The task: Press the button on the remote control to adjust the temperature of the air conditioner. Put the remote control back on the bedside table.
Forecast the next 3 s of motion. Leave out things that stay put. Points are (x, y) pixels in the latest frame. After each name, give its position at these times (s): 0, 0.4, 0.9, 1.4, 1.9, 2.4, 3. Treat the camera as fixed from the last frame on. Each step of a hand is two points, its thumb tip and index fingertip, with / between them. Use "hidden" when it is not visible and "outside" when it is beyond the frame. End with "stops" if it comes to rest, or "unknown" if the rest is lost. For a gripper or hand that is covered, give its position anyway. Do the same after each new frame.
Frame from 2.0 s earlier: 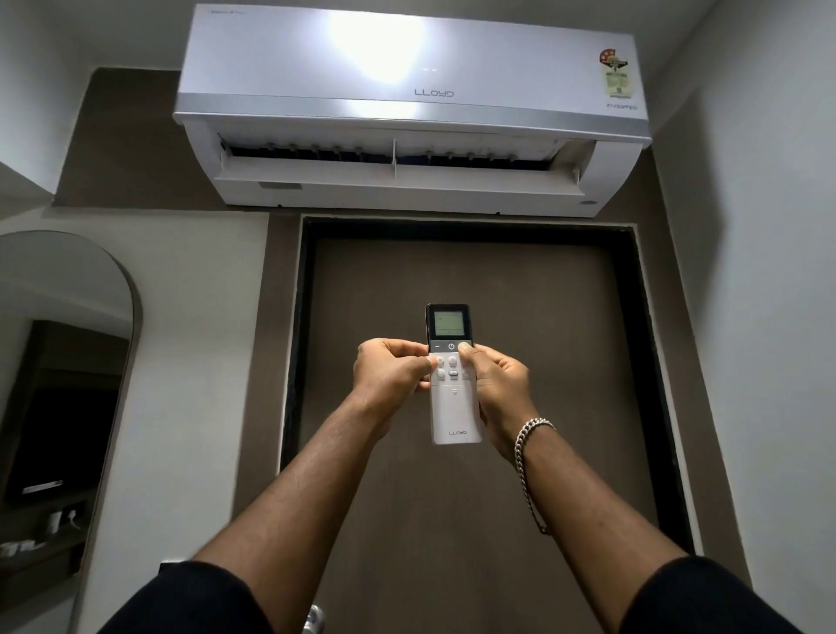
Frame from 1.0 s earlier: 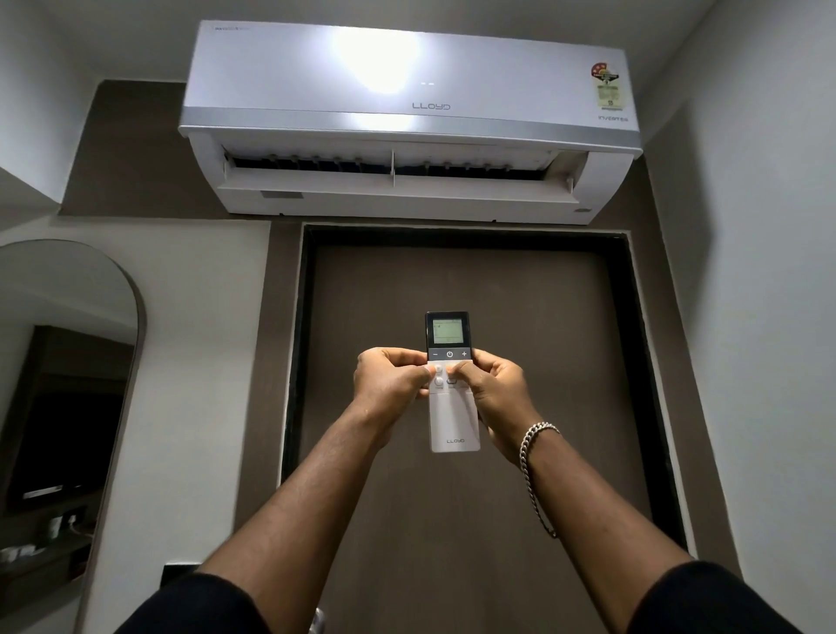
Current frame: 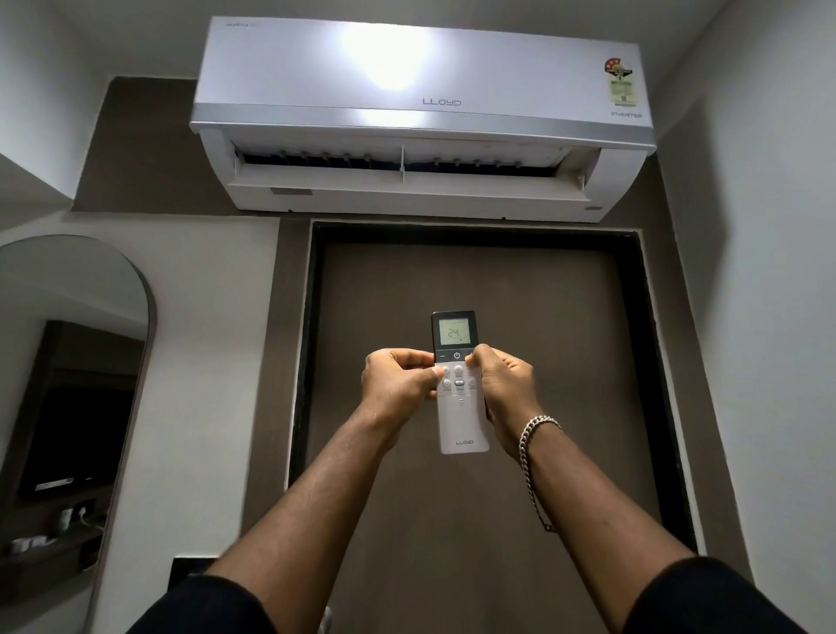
white air conditioner remote control: (460, 382) (463, 385) (480, 394) (470, 399) (481, 444) outside hidden
left hand: (443, 370)/(431, 364) (446, 370)/(436, 366) (463, 377)/(456, 374) (452, 382)/(448, 379) (464, 448)/(466, 439) outside unknown
right hand: (470, 358)/(469, 373) (476, 361)/(472, 372) (464, 364)/(466, 364) (452, 367)/(455, 367) (488, 431)/(477, 434) outside unknown

